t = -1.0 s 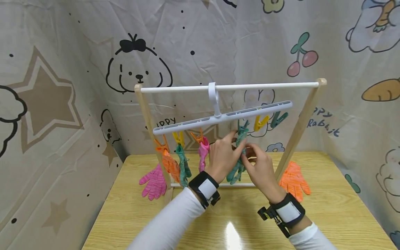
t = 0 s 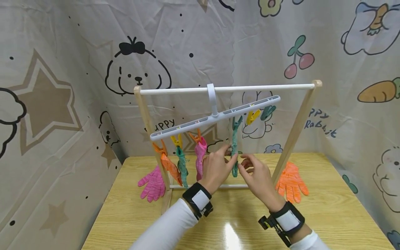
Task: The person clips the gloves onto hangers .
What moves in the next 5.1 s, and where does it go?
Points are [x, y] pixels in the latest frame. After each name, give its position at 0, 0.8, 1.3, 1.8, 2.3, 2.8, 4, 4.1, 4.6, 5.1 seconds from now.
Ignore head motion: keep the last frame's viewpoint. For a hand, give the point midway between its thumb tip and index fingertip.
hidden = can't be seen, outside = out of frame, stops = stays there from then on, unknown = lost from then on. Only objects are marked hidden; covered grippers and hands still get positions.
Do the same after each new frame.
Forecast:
left hand: [229, 148] [225, 159] [224, 168] [222, 175] [220, 184] [217, 190] [201, 197] [200, 198] [191, 196] [180, 197]
right hand: [234, 159] [234, 168] [233, 174] [232, 179] [230, 186] [225, 193] [218, 201] [217, 201] [213, 203] [207, 204]

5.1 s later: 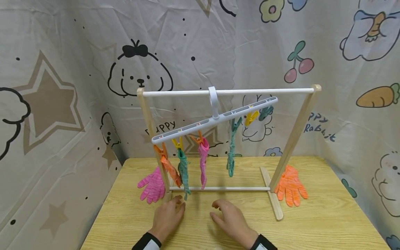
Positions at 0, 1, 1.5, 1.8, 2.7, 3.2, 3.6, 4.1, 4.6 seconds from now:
pink glove: [153, 185] [153, 185] [154, 182] [154, 182] [154, 186] [154, 190] [155, 198] [154, 209] [151, 208]
left hand: [180, 198] [160, 184] [158, 183] [156, 186] [153, 194] [153, 198] [153, 205] [152, 214] [151, 208]
right hand: [207, 206] [198, 212] [197, 213] [197, 213] [198, 214] [198, 214] [200, 214] stops

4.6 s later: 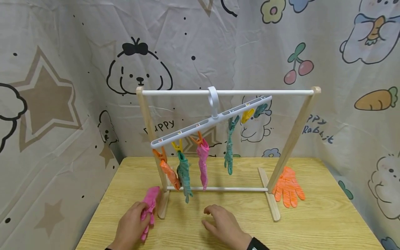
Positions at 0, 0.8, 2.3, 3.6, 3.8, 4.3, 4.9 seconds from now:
pink glove: [149, 208] [150, 197] [163, 177] [199, 161] [205, 158] [219, 158] [229, 160]
left hand: [148, 208] [149, 200] [161, 188] [194, 169] [200, 168] [214, 168] [225, 169]
right hand: [199, 213] [205, 206] [222, 189] [231, 174] [233, 171] [235, 169] [236, 163]

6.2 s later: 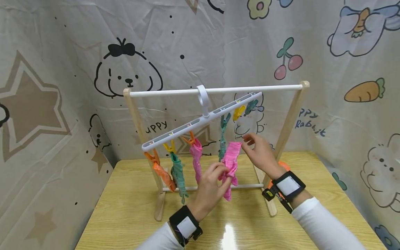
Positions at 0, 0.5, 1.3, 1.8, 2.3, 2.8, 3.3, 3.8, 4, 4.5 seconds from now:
white clip hanger with colored pegs: [206, 118] [206, 118] [206, 118] [205, 117] [204, 119] [201, 121] stops
right hand: [236, 140] [238, 130] [235, 116] [229, 110] [230, 114] [231, 121] [232, 125] stops

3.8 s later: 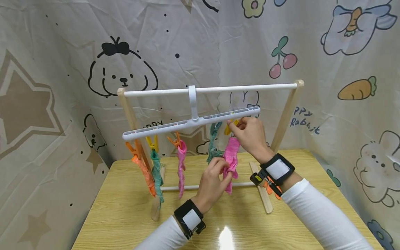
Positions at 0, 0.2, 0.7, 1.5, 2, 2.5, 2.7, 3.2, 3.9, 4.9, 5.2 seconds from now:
pink glove: [231, 160] [228, 160] [225, 159] [225, 158] [226, 158] [226, 158] [226, 158] [226, 158] [226, 157] stops
left hand: [226, 168] [224, 167] [221, 165] [221, 164] stops
right hand: [226, 126] [226, 126] [226, 127] [226, 127] [225, 127] [225, 128] [225, 129] [225, 129] [226, 127] [227, 135] [227, 137]

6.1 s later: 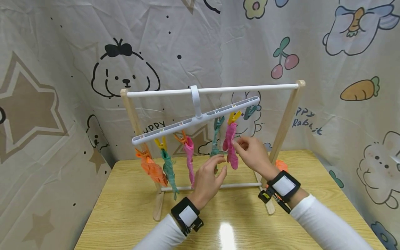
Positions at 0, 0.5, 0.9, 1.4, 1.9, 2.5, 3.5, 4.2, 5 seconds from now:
orange glove: [281, 167] [281, 167] [281, 167] [281, 167] [281, 167] [281, 167] [281, 167] [279, 177] [282, 182]
left hand: [221, 162] [220, 164] [220, 167] [225, 172] [228, 180] [231, 185] [234, 191] stops
right hand: [227, 144] [229, 149] [231, 156] [235, 164] [237, 170] [245, 175] [264, 175] [274, 174] [278, 185]

